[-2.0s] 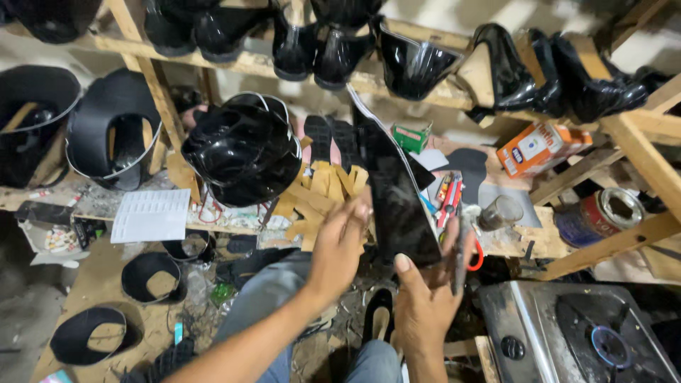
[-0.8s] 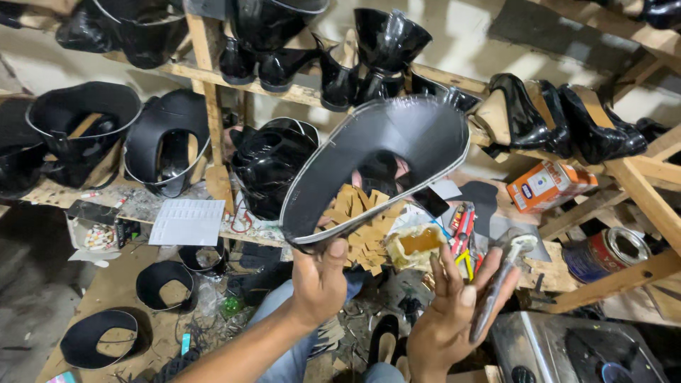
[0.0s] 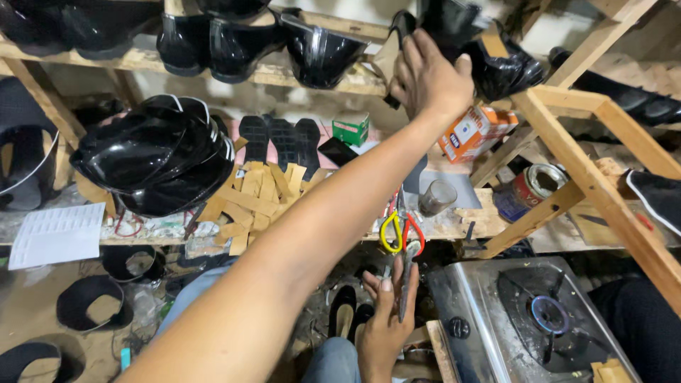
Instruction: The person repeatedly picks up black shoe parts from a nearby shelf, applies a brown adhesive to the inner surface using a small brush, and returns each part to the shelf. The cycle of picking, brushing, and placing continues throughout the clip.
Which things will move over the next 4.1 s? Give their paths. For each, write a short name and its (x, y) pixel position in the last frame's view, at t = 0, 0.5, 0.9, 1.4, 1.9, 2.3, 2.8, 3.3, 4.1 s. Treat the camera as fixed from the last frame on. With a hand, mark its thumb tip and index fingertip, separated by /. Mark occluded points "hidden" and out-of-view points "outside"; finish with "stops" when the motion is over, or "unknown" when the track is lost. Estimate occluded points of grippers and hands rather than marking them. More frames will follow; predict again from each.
glossy black shoe upper: (452, 23) (422, 33) (422, 33) (422, 33) (422, 33) (422, 33) hidden hidden hidden
glossy black shoe upper: (144, 147) (144, 147) (137, 148) (82, 181) (160, 288) (248, 199) (298, 232) (289, 263) (265, 280)
small glue brush: (406, 282) (352, 250) (262, 232) (319, 197) (322, 206) (366, 215) (327, 234) (353, 235) (305, 247)
left hand: (468, 54)/(414, 22) (195, 263)/(196, 245) (67, 168)/(24, 133) outside (144, 258)/(142, 246) (232, 242)/(238, 209) (268, 245)/(280, 209) (272, 234)/(275, 202) (256, 233)/(264, 210)
right hand: (389, 283)/(414, 264) (336, 242)/(335, 233) (239, 226)/(248, 216) (309, 201)/(323, 207) (311, 212)/(324, 214) (343, 219)/(350, 226) (317, 234)/(310, 217) (325, 237)/(324, 228) (310, 255)/(292, 245)

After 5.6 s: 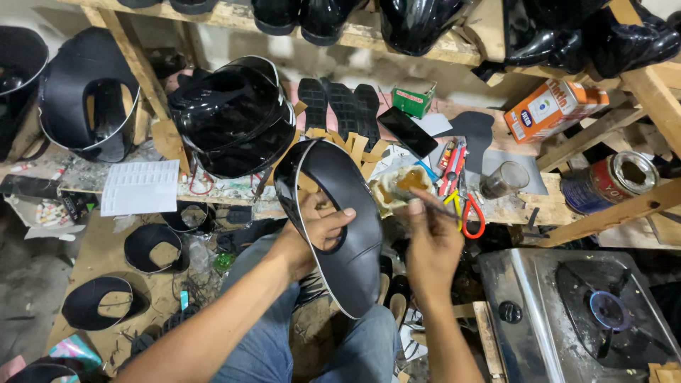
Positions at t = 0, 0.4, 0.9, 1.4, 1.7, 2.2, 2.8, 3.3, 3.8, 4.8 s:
glossy black shoe upper: (332, 223) (322, 225) (308, 209) (290, 201) (318, 200) (308, 182) (319, 194) (317, 207) (323, 216) (338, 198)
small glue brush: (431, 202) (434, 199) (415, 212) (431, 175) (432, 189) (444, 201) (438, 185) (439, 186) (448, 197) (453, 193)
left hand: (348, 213)/(344, 202) (344, 215)/(348, 205) (321, 190)/(323, 178) (330, 213)/(336, 207) (352, 214)/(361, 214) (353, 187)/(358, 191) (336, 160)/(336, 172) (346, 195)/(335, 199) (345, 201)/(347, 202) (357, 204)/(369, 194)
right hand: (405, 207)/(409, 191) (408, 202)/(403, 196) (408, 218)/(405, 215) (418, 185)/(425, 189) (421, 198)/(413, 195) (431, 206)/(423, 198) (423, 196)/(424, 190) (426, 192)/(428, 199) (427, 198)/(418, 191) (428, 189)/(417, 191)

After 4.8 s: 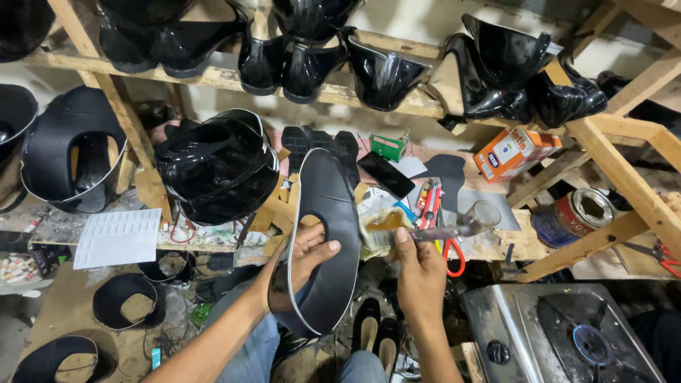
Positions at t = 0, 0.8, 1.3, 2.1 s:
glossy black shoe upper: (319, 243) (318, 239) (316, 243) (289, 241)
small glue brush: (428, 234) (396, 266) (387, 268) (389, 265)
left hand: (338, 248)/(350, 237) (333, 236)/(336, 232) (331, 240)/(334, 231) (303, 226)/(305, 210)
right hand: (404, 232)/(394, 233) (381, 265)/(380, 265) (377, 274)/(376, 281) (368, 288)/(391, 253)

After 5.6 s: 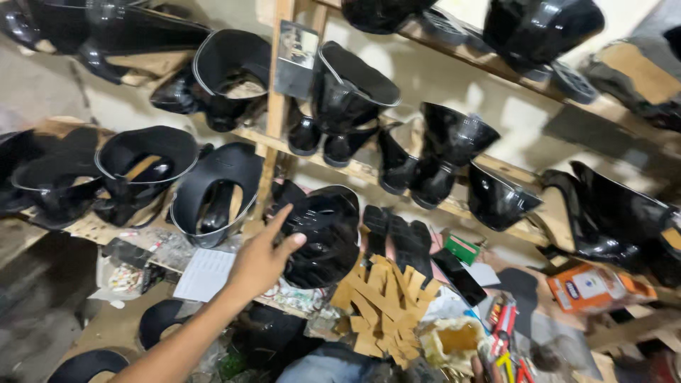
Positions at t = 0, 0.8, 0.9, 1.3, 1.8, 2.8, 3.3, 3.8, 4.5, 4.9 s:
glossy black shoe upper: (319, 229) (306, 238) (288, 241) (179, 319) (266, 336) (420, 354) (393, 355) (382, 373) (357, 372) (388, 373)
small glue brush: hidden (516, 363) (510, 347) (501, 331) (518, 345) (508, 378) outside (524, 378) (506, 341) (537, 364)
left hand: (302, 238)/(290, 206) (265, 245)/(265, 252) (249, 266)/(244, 272) (243, 336)/(235, 309) (358, 352)/(356, 318) (447, 350)/(454, 318) (442, 352)/(450, 326) (446, 339)/(440, 302) (432, 337)/(431, 320) (444, 346)/(444, 326)

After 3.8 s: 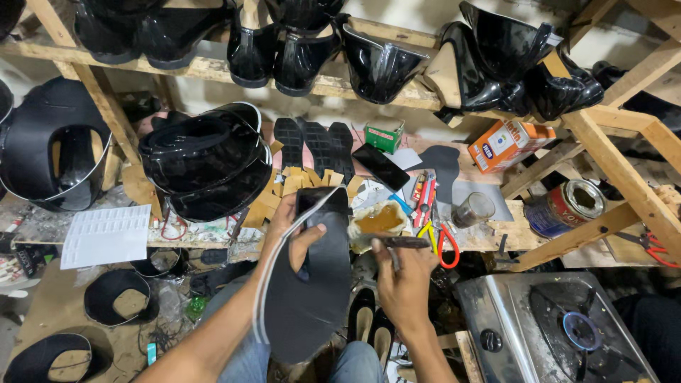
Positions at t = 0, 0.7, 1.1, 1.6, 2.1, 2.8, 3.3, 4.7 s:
glossy black shoe upper: (305, 274) (283, 279) (315, 271) (310, 273) (311, 259) (328, 275) (303, 248) (263, 229)
small glue brush: (396, 242) (393, 213) (414, 225) (403, 228) (400, 238) (383, 222) (406, 240) (404, 234)
left hand: (323, 229)/(314, 194) (315, 230)/(314, 215) (330, 235)/(330, 217) (333, 224)/(327, 201) (317, 207)/(310, 194) (320, 247)/(328, 239) (306, 215)/(308, 201) (293, 214)/(304, 217)
right hand: (379, 247)/(379, 238) (385, 221)/(393, 224) (392, 227)/(384, 229) (384, 232)/(386, 228) (381, 241)/(385, 232) (381, 228)/(375, 216) (392, 245)/(384, 239) (386, 241)/(378, 237)

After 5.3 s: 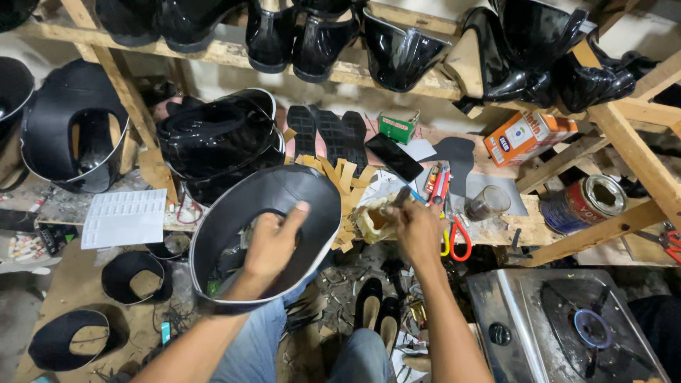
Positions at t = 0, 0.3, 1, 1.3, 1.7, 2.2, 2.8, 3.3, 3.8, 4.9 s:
glossy black shoe upper: (266, 234) (284, 248) (304, 244) (314, 230) (328, 234) (313, 211) (313, 207) (296, 221) (323, 193) outside
small glue brush: (397, 202) (422, 207) (430, 226) (418, 237) (431, 216) (411, 235) (374, 272) (384, 257) (400, 292) (426, 227)
left hand: (307, 212)/(304, 232) (312, 221)/(297, 243) (327, 210)/(312, 231) (320, 192)/(327, 202) (347, 228)/(337, 228) (330, 208)/(316, 215) (319, 203)/(322, 196) (304, 198)/(297, 196) (331, 338)/(276, 230) outside
right hand: (394, 207)/(403, 213) (403, 217)/(406, 225) (411, 231)/(401, 231) (395, 235)/(400, 218) (412, 214)/(406, 205) (393, 238)/(385, 232) (372, 280)/(365, 267) (329, 294)/(392, 233) (318, 303)/(432, 268) (393, 231)/(430, 213)

